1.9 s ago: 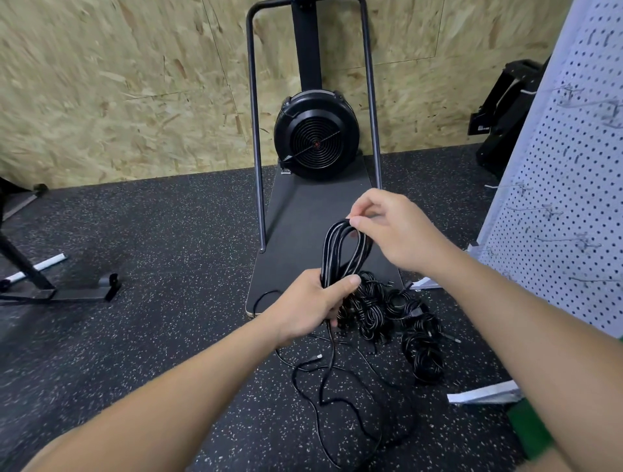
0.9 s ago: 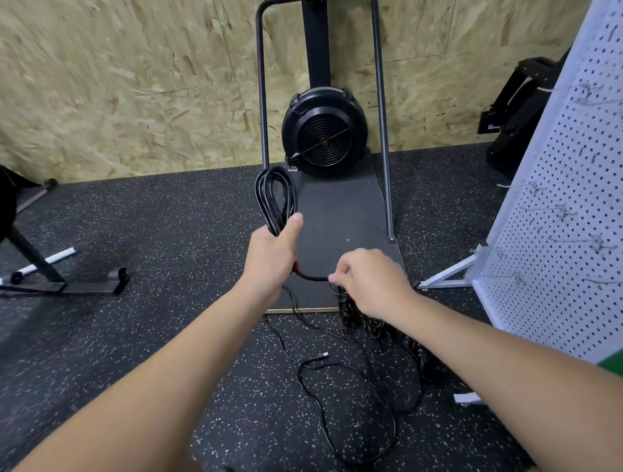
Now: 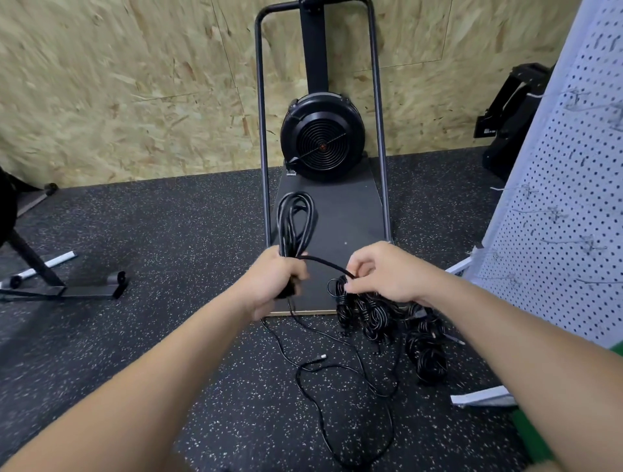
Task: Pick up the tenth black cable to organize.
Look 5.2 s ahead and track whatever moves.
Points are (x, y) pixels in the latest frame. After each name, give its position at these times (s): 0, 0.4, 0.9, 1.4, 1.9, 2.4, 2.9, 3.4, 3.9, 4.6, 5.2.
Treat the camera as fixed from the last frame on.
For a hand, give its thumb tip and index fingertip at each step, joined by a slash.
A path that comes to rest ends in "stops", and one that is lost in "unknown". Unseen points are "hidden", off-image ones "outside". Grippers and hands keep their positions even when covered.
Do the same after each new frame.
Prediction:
long black power cable: (292, 243) (303, 248) (338, 261) (343, 265) (290, 234) (257, 221) (306, 242) (297, 240) (322, 253) (310, 238) (249, 219)
left hand: (305, 281)/(295, 266) (336, 271)/(319, 274) (360, 278)/(359, 282) (364, 268)/(359, 297) (311, 227)/(308, 241) (277, 214)/(274, 229) (314, 221)/(321, 260) (315, 262)/(308, 261) (340, 261)/(347, 276) (331, 247)/(335, 259) (274, 221)/(275, 238)
right hand: (345, 292)/(354, 288) (353, 230)/(346, 240) (362, 211)/(356, 213) (359, 210)/(360, 207) (336, 322)/(335, 303) (339, 271)/(346, 285) (325, 257)/(327, 268) (350, 262)/(356, 260) (344, 207)/(345, 221) (366, 251)/(345, 242) (337, 277)/(347, 280)

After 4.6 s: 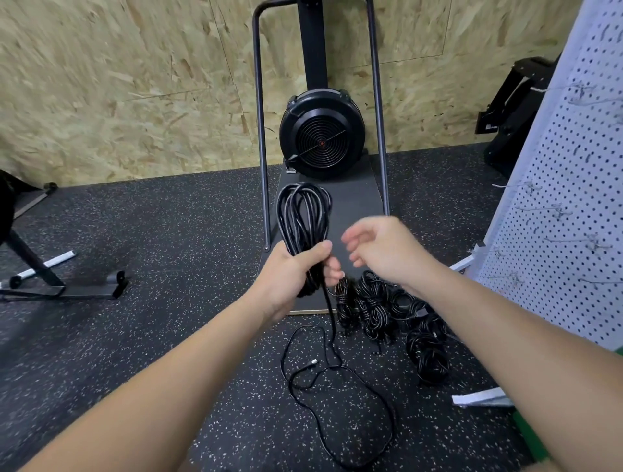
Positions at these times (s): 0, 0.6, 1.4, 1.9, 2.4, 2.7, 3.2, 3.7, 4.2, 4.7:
long black power cable: (307, 238) (244, 219) (317, 254) (285, 229) (312, 246) (326, 260) (330, 256) (294, 228) (244, 214) (256, 217)
left hand: (329, 248)/(333, 260) (270, 221)/(271, 239) (345, 291)/(340, 277) (307, 253)/(300, 244) (344, 265)/(342, 258) (358, 287)/(352, 282) (352, 276)/(351, 284) (318, 237)/(311, 247) (268, 218)/(267, 226) (279, 217)/(280, 238)
right hand: (364, 251)/(343, 241) (335, 277)/(345, 280) (326, 228)/(337, 262) (321, 280)/(329, 276) (341, 213)/(334, 227) (332, 207)/(330, 223) (346, 202)/(341, 204) (348, 279)/(324, 270) (329, 267)/(340, 265) (320, 255)/(331, 276)

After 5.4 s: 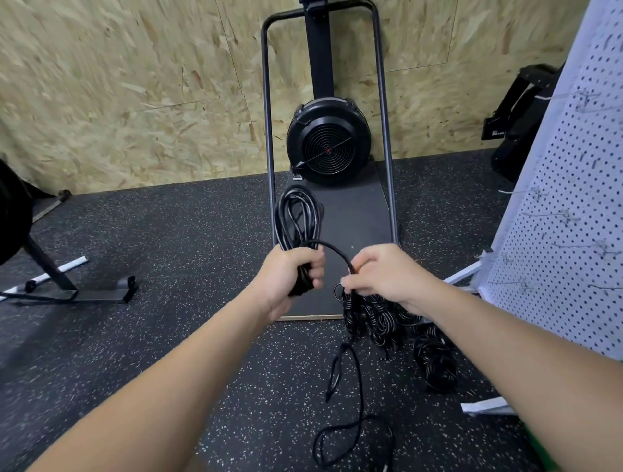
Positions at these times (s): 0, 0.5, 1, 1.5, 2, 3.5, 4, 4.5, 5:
long black power cable: (299, 238) (326, 260) (331, 257) (292, 238) (268, 230) (325, 254) (286, 236) (335, 261) (306, 238)
left hand: (325, 259)/(318, 255) (359, 279)/(359, 275) (355, 282)/(356, 275) (313, 257)/(314, 253) (294, 245)/(291, 238) (354, 291)/(351, 273) (315, 252)/(309, 245) (363, 286)/(358, 280) (335, 249)/(330, 255)
right hand: (344, 286)/(351, 276) (346, 220)/(349, 224) (349, 211)/(360, 202) (329, 287)/(328, 288) (366, 293)/(364, 283) (327, 258)/(353, 251) (343, 244)/(362, 245) (346, 210)/(358, 218) (340, 227)/(327, 251)

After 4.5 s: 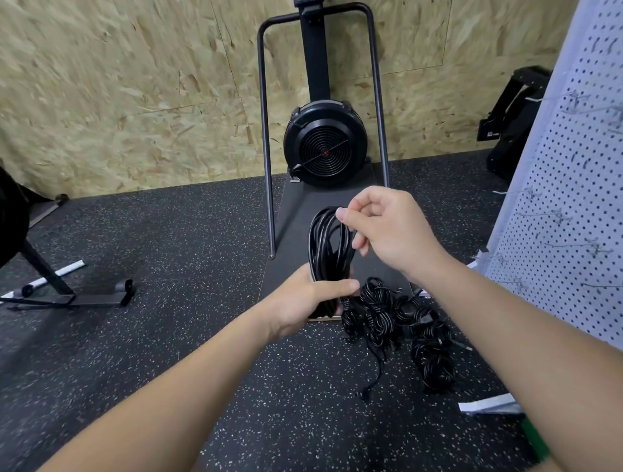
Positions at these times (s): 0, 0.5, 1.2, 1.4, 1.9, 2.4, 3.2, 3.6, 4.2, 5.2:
long black power cable: (330, 263) (301, 240) (287, 254) (319, 285) (336, 334) (306, 268) (328, 335) (321, 303) (288, 287) (310, 302)
left hand: (357, 287)/(353, 281) (330, 250)/(325, 257) (309, 248)/(305, 274) (340, 320)/(331, 312) (326, 354)/(310, 345) (308, 295)/(294, 291) (324, 342)/(307, 334) (322, 322)/(320, 283) (279, 300)/(272, 293) (309, 322)/(295, 312)
right hand: (340, 211)/(352, 219) (335, 228)/(323, 253) (330, 258)/(335, 266) (330, 265)/(355, 259) (339, 289)/(347, 286) (340, 287)/(350, 307) (332, 293)/(337, 296) (367, 289)/(364, 300) (315, 313)/(330, 326) (354, 297)/(350, 307)

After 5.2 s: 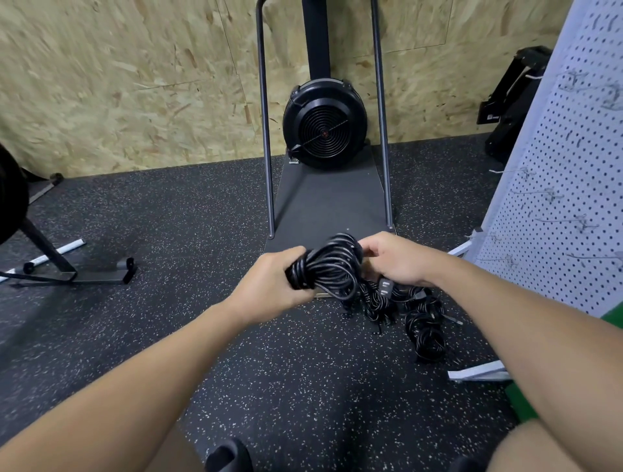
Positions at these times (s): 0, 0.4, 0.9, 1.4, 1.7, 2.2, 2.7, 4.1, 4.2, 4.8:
long black power cable: (311, 271) (295, 257) (322, 293) (336, 277) (327, 263) (315, 239) (315, 254) (324, 277) stops
left hand: (311, 289)/(298, 279) (300, 281)/(295, 263) (349, 310)/(325, 289) (354, 306)/(346, 277) (347, 286)/(339, 266) (331, 248)/(315, 228) (327, 259)/(322, 244) (334, 262)/(328, 250) (333, 268)/(336, 249) (335, 262)/(339, 245)
right hand: (353, 266)/(349, 275) (332, 299)/(327, 300) (320, 252)/(313, 271) (348, 224)/(351, 239) (346, 227)/(346, 239) (344, 237)/(342, 241) (332, 244)/(343, 257) (339, 261)/(359, 271) (337, 264)/(366, 270) (338, 251)/(331, 242)

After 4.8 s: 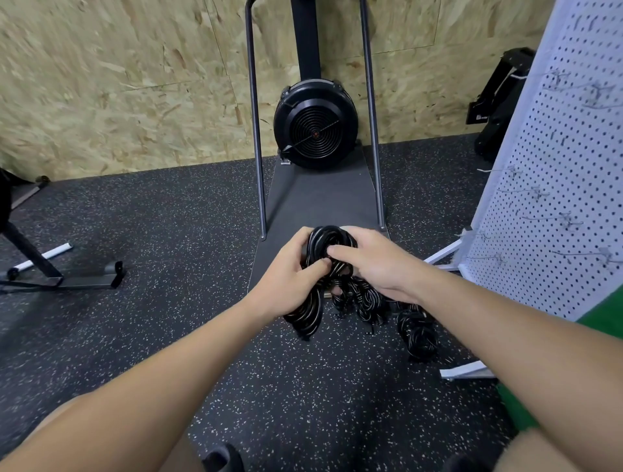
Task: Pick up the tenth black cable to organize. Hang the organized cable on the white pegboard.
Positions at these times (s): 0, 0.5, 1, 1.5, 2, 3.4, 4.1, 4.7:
long black power cable: (317, 280) (327, 284) (325, 287) (333, 291) (336, 287) (363, 274) (406, 235) (476, 194)
left hand: (324, 262)/(328, 246) (334, 262)/(336, 250) (336, 276)/(335, 255) (344, 279)/(342, 259) (348, 272)/(338, 233) (362, 261)/(381, 252) (439, 229)/(397, 220) (459, 196)/(465, 181)
right hand: (327, 251)/(321, 242) (338, 258)/(329, 261) (336, 261)/(332, 256) (339, 256)/(351, 255) (339, 249)/(347, 249) (374, 197)/(358, 215) (434, 216)/(418, 222) (471, 208)/(473, 193)

